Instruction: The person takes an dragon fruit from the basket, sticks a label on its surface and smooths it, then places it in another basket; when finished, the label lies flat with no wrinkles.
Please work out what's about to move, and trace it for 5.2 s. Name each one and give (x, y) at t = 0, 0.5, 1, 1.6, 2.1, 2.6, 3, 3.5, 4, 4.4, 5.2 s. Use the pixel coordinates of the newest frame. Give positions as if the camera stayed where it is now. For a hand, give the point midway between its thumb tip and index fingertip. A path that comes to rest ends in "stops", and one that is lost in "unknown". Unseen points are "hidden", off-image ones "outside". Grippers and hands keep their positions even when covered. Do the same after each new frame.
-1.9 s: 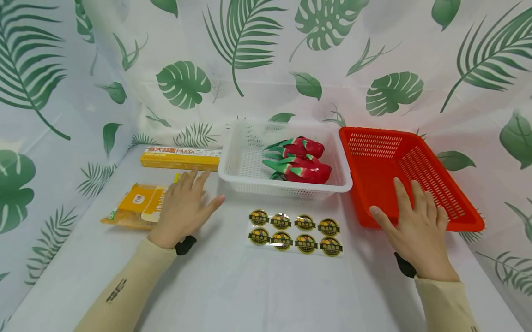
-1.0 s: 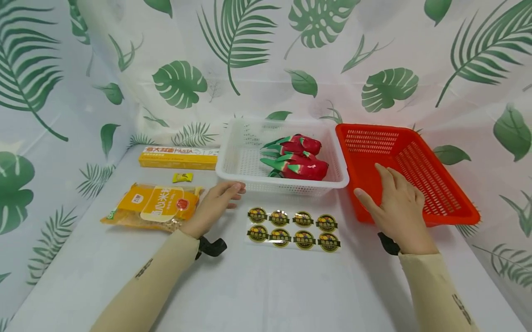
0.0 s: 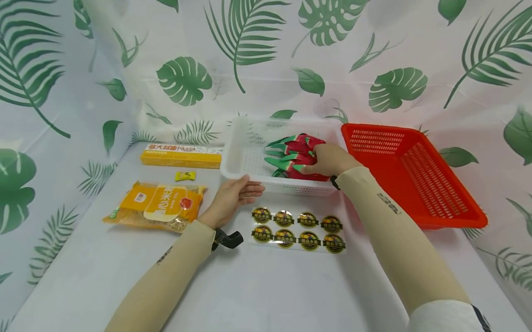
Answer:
red dragon fruit: (303, 167) (302, 167) (307, 159) (307, 192) (291, 269) (291, 283) (293, 284) (313, 282) stops
left hand: (264, 180) (265, 181) (265, 181) (264, 179) (264, 179) (264, 179) (264, 180) (265, 212) (264, 218) (263, 218) (264, 209)
right hand: (316, 168) (316, 169) (321, 156) (327, 191) (310, 257) (305, 276) (302, 278) (306, 222) (276, 209) (276, 210) (287, 206)

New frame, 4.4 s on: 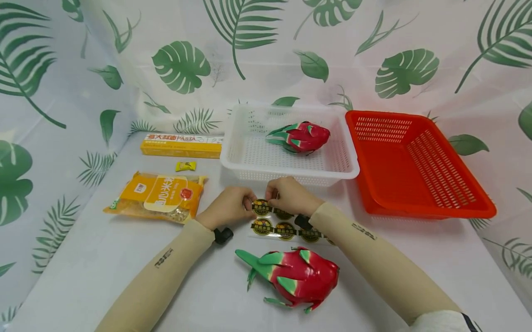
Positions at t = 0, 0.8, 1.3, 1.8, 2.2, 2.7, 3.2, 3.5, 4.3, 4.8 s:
round gold and black sticker: (262, 207) (270, 201) (291, 216) (313, 249) (326, 274) (327, 286) stops
left hand: (265, 209) (265, 201) (290, 217) (309, 253) (322, 279) (318, 286) (318, 284) (317, 288) (315, 276) (317, 277)
right hand: (278, 202) (289, 198) (310, 210) (337, 256) (347, 279) (346, 288) (345, 287) (344, 291) (346, 279) (346, 279)

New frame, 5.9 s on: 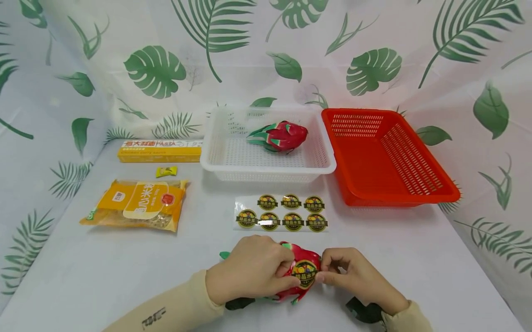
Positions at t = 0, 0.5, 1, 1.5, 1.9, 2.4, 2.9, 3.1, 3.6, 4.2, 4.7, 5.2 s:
red dragon fruit: (293, 267) (287, 274) (295, 275) (323, 251) (358, 188) (392, 155) (394, 154) (388, 154) (388, 156) (383, 155) (377, 152) (377, 152)
round gold and black sticker: (304, 275) (304, 278) (303, 278) (322, 251) (359, 188) (403, 151) (405, 149) (397, 148) stops
left hand: (295, 278) (304, 265) (303, 271) (324, 245) (360, 185) (404, 147) (407, 148) (399, 148) (396, 148) (405, 140) (377, 167) (272, 190)
right hand: (330, 275) (337, 261) (406, 216) (419, 198) (421, 197) (423, 194) (420, 196) (419, 197) (420, 197) (425, 205) (415, 213) (380, 196)

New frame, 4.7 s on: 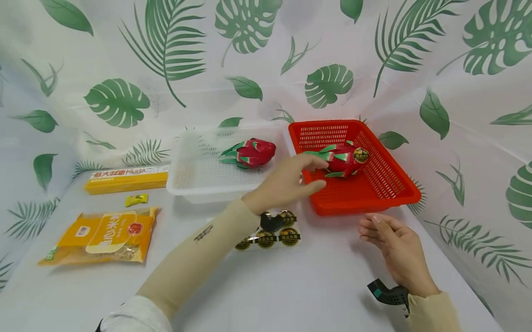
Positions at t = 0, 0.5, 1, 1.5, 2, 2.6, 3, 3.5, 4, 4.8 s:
red dragon fruit: (254, 153) (254, 153) (254, 153) (254, 153) (254, 153) (249, 156) (250, 157) (247, 144) (257, 145) (265, 233)
left hand: (333, 175) (239, 206) (207, 190) stops
right hand: (375, 216) (340, 202) (314, 181) (281, 151) (261, 142) (258, 154) (259, 155) (258, 145) (267, 144) (275, 231)

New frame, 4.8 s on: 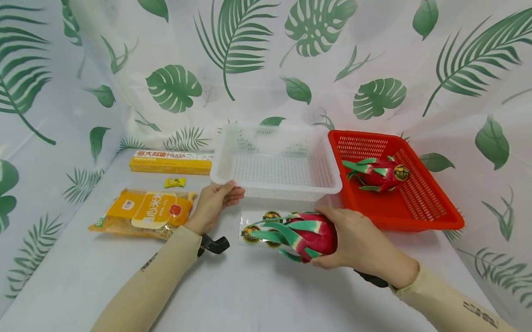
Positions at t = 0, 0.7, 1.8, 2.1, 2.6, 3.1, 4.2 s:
red dragon fruit: (308, 236) (295, 283) (291, 282) (292, 284) (294, 284) stops
left hand: (247, 184) (247, 184) (257, 194) (266, 206) (270, 212) stops
right hand: (322, 236) (306, 281) (300, 280) (299, 282) (303, 279) (299, 230) (288, 211)

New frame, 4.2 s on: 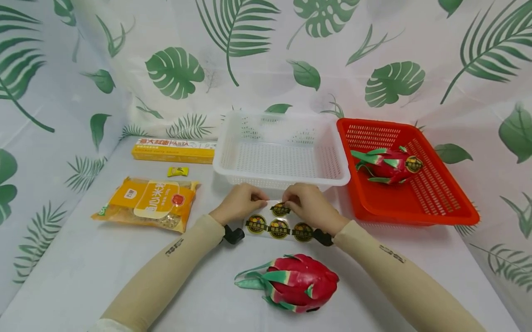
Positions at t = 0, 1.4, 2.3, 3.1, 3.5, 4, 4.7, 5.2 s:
round gold and black sticker: (280, 209) (313, 243) (313, 264) (317, 275) (318, 278) (316, 281) stops
left hand: (276, 202) (311, 241) (307, 265) (308, 271) (308, 270) (306, 271) (307, 280) (308, 284)
right hand: (293, 204) (325, 234) (329, 264) (331, 276) (330, 269) (334, 279) (339, 284) (340, 286)

